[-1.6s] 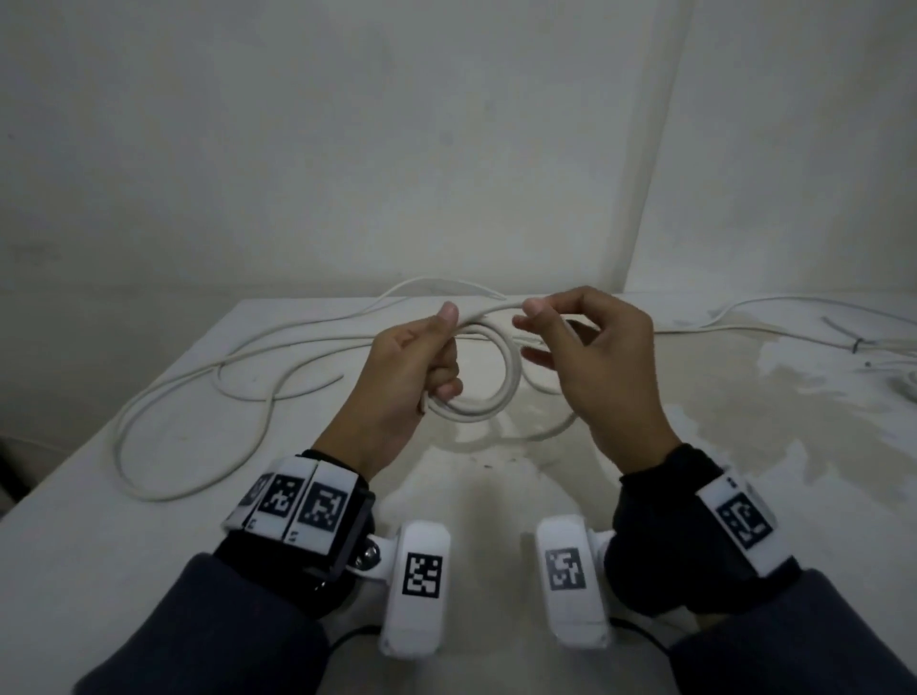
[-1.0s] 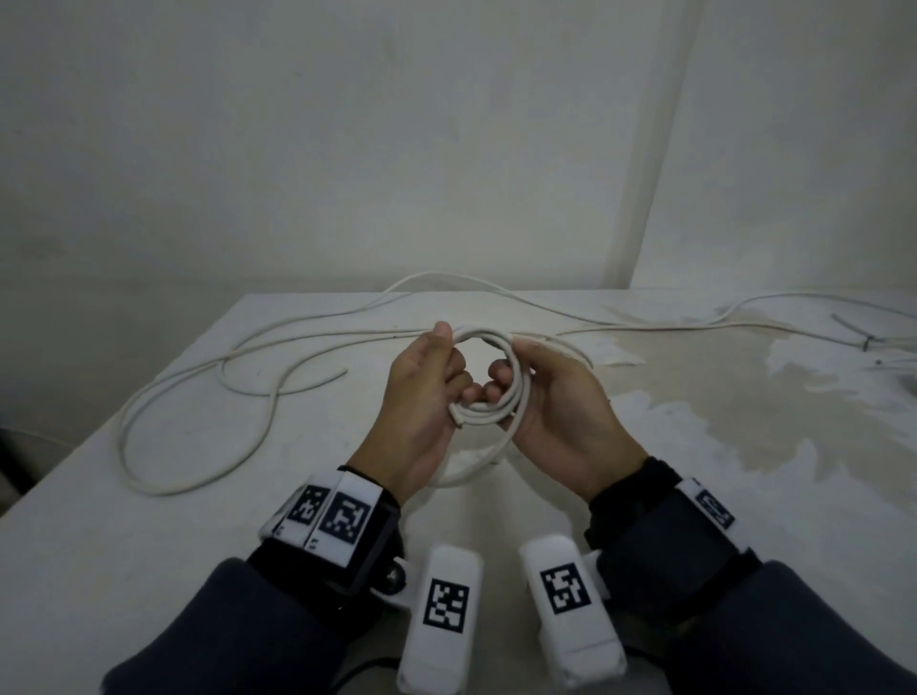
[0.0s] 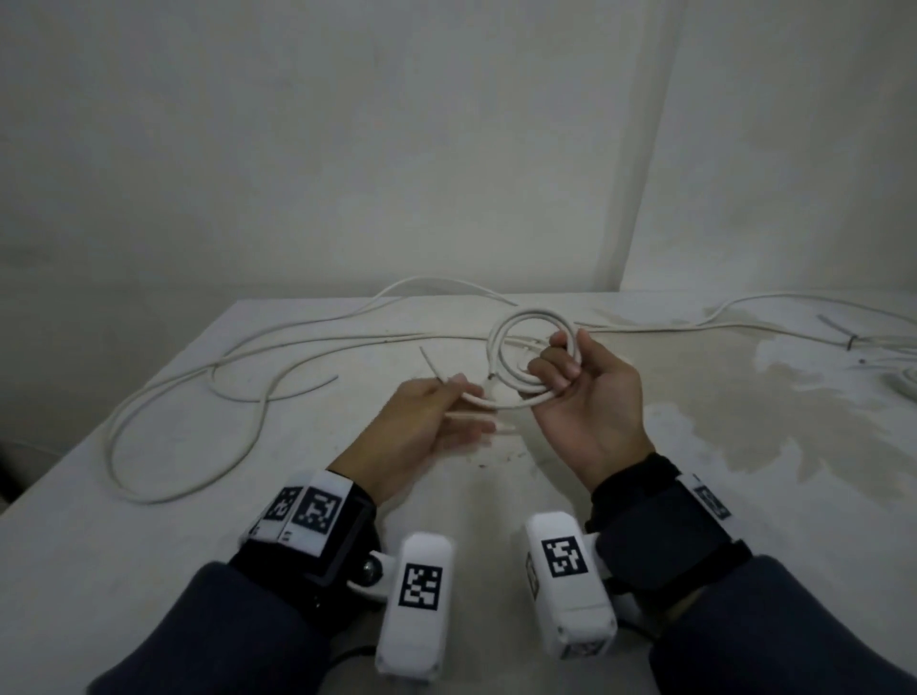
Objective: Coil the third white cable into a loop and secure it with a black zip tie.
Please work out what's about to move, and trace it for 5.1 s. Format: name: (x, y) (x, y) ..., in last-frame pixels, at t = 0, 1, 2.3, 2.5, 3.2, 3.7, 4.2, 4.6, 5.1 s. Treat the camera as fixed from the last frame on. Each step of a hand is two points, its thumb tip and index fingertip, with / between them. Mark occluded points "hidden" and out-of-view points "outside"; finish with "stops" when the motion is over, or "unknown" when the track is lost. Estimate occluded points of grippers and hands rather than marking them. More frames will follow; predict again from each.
white cable: (527, 355) (468, 387) (486, 455) (564, 459) (743, 465) (716, 462) (499, 438) (504, 437) (512, 431)
black zip tie: hidden hidden hidden outside outside outside (568, 346) (572, 399) (553, 388)
left hand: (462, 372)/(485, 395) (430, 347)/(455, 343) (475, 386)/(487, 395) (550, 390)/(552, 400) (731, 397)/(730, 411) (704, 394)/(697, 406) (489, 378)/(480, 385) (491, 380)/(496, 388) (495, 373)/(503, 382)
right hand: (572, 332)/(565, 342) (503, 352)/(492, 367) (489, 396)/(488, 391) (571, 404)/(567, 396) outside (895, 398)/(900, 376) (544, 375)/(515, 365) (498, 377)/(506, 386) (508, 375)/(522, 379)

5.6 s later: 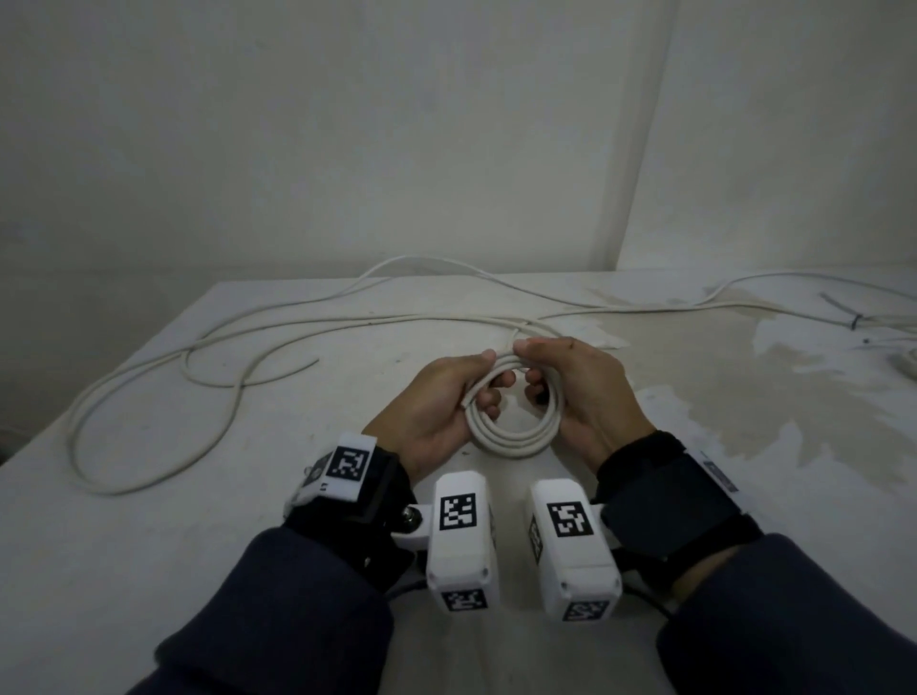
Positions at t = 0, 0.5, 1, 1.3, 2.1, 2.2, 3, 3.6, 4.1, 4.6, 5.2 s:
white cable: (513, 408) (512, 412) (504, 406) (492, 406) (495, 430) stops
black zip tie: (511, 358) (492, 347) (497, 344) (515, 335) (503, 348) (506, 354) (505, 344) (512, 369) (505, 373) (512, 376) (496, 365)
left hand: (491, 355)/(514, 365) (490, 352)/(517, 380) (487, 350)/(494, 363) (478, 351)/(465, 364) (483, 357)/(489, 368) (486, 360)/(492, 370) (487, 352)/(506, 360) (487, 350)/(506, 353) (498, 354)/(510, 365) (504, 354)/(520, 361) (494, 356)/(514, 355)
right hand: (514, 348)/(528, 350) (509, 355)/(526, 352) (530, 354)/(512, 344) (535, 356)/(523, 338) (488, 379)/(487, 362) (488, 383)/(491, 370) (495, 327)/(493, 352) (515, 328)/(501, 306) (503, 347)/(492, 332) (509, 337)/(502, 331) (493, 363)/(494, 331)

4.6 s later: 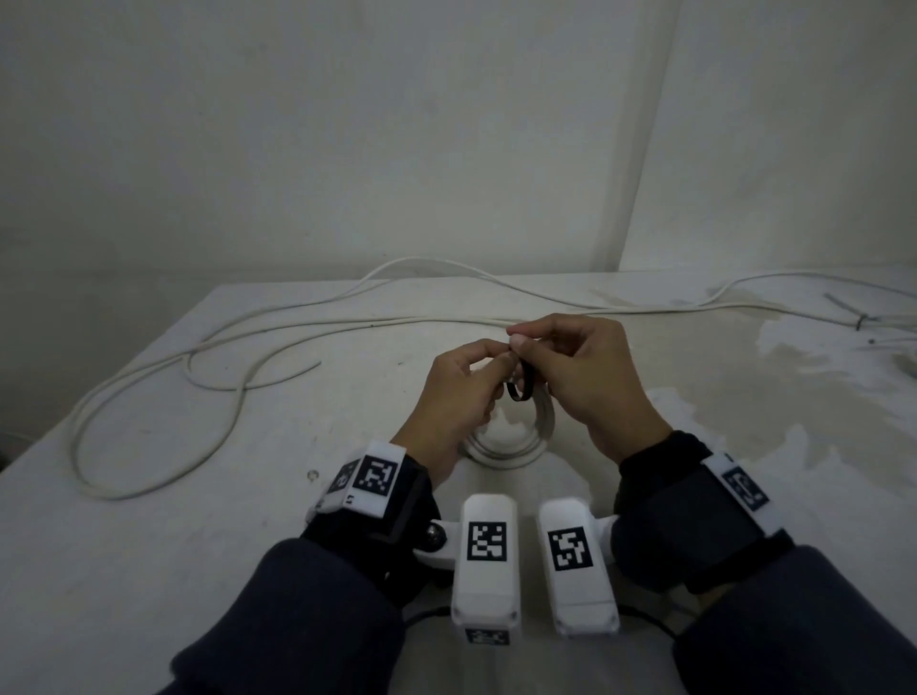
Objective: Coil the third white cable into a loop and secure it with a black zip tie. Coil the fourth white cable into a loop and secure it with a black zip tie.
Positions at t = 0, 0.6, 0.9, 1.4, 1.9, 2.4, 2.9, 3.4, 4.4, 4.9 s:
white cable: (509, 430) (504, 429) (507, 430) (511, 430) (532, 451) (516, 429) (526, 438) (545, 434) (860, 348) (875, 354)
black zip tie: (520, 380) (505, 369) (512, 371) (516, 378) (554, 372) (526, 343) (543, 339) (571, 335) outside outside
white cable: (428, 259) (428, 259) (428, 259) (428, 259) (428, 259) (428, 259) (428, 259) (428, 259) (428, 259) (549, 322)
left hand: (509, 356)/(525, 364) (498, 358)/(519, 358) (502, 355)/(522, 355) (508, 355)/(507, 375) (533, 382)/(535, 404) (504, 359)/(520, 377) (539, 371)/(530, 392) (565, 375)/(547, 383) (737, 302)/(718, 305) (631, 326)/(626, 321)
right hand: (514, 339)/(507, 333) (498, 365)/(498, 333) (507, 358)/(509, 343) (513, 346)/(511, 353) (558, 317)/(555, 325) (523, 335)/(523, 320) (536, 350)/(540, 350) (561, 346)/(571, 344) (875, 352)/(900, 335) outside

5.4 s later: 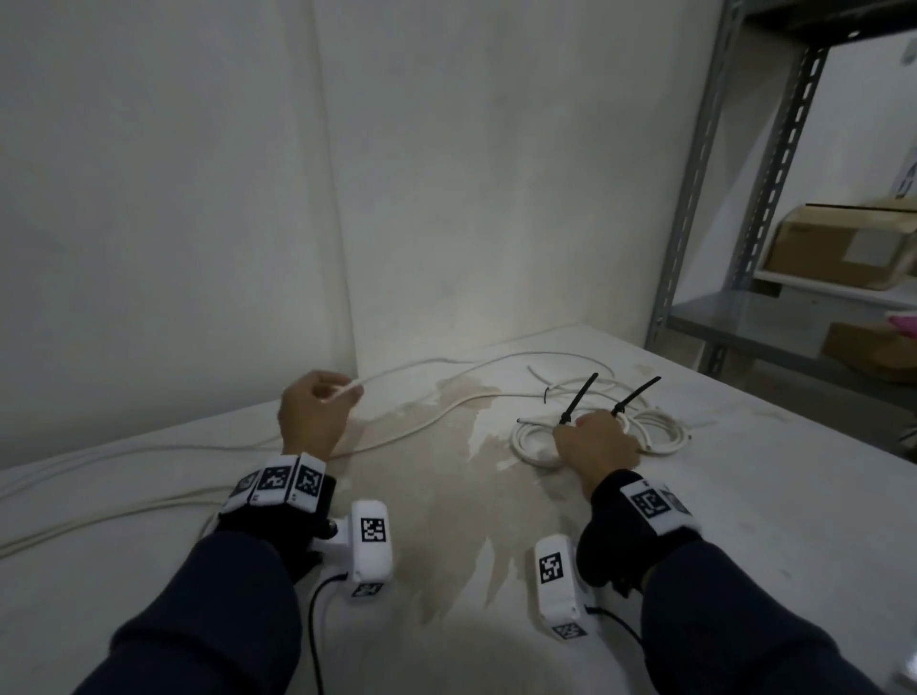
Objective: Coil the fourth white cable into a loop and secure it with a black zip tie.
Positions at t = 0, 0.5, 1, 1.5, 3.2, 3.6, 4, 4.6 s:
white cable: (351, 385) (303, 487) (241, 588) (182, 613) outside outside (204, 685) outside
left hand: (356, 384)/(349, 381) (249, 445)/(198, 472) (138, 505)/(137, 483) (29, 607)/(44, 571) outside outside outside outside
right hand: (553, 436)/(572, 433) (383, 393)/(392, 419) (292, 462)/(264, 449) (319, 462)/(314, 476) (426, 482)/(398, 482) (399, 468)/(373, 460) (321, 480)/(309, 463) (292, 555)/(286, 556)

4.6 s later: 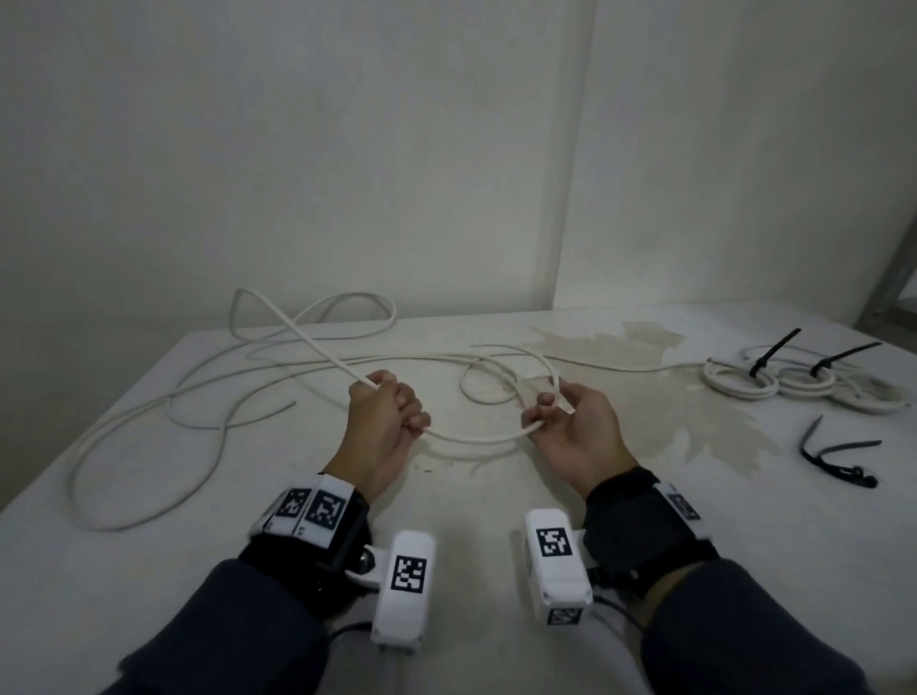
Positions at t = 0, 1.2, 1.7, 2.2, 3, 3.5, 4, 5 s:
white cable: (375, 387) (402, 355) (391, 361) (396, 362) (394, 408) (397, 403) (399, 408) (440, 347)
left hand: (388, 380)/(391, 377) (443, 400)/(444, 393) (434, 381)/(452, 377) (444, 386)/(458, 375) (475, 428)/(463, 419) (460, 384)/(457, 379) (444, 383)/(454, 394) (431, 365)/(454, 361)
right hand: (550, 387)/(550, 384) (470, 394)/(488, 378) (441, 414)/(460, 361) (456, 454)/(445, 381) (480, 358)/(462, 356) (503, 354)/(514, 365) (494, 344)/(480, 342) (464, 361)/(470, 386)

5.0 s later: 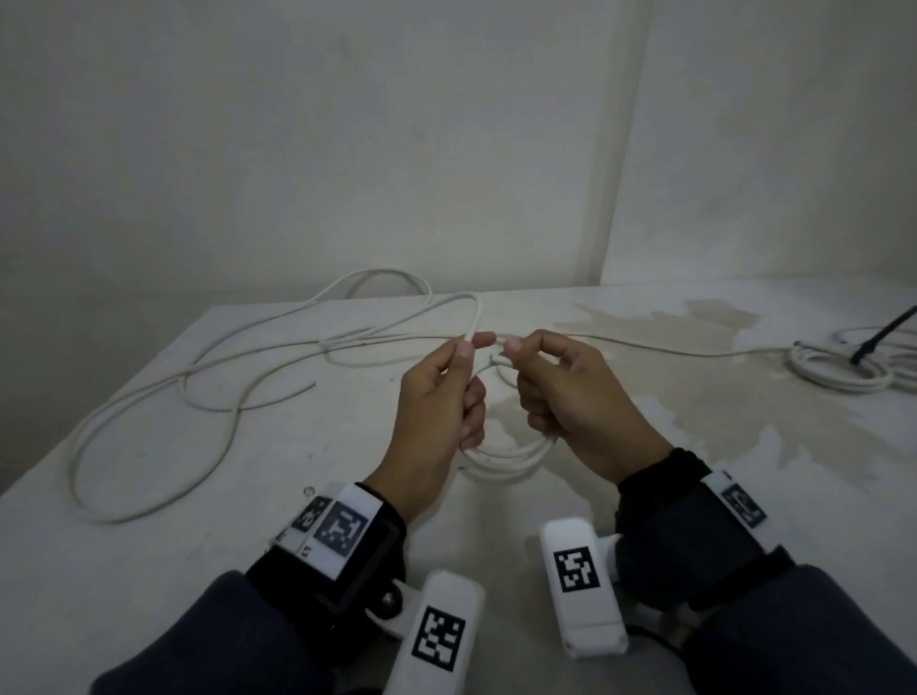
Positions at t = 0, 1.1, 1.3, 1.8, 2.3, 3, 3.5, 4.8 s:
white cable: (477, 322) (484, 370) (497, 377) (504, 362) (488, 390) (484, 385) (489, 371) (511, 356)
left hand: (467, 344)/(494, 339) (474, 381)/(506, 364) (482, 359)/(514, 369) (463, 362)/(496, 388) (438, 342)/(477, 363) (467, 354)/(489, 342) (465, 348)/(495, 344) (491, 303)/(511, 319)
right hand: (506, 339)/(514, 369) (518, 381)/(497, 368) (559, 347)/(545, 330) (597, 331)/(599, 319) (530, 372)/(515, 361) (521, 366)/(513, 349) (502, 380)/(503, 370) (532, 329)/(509, 361)

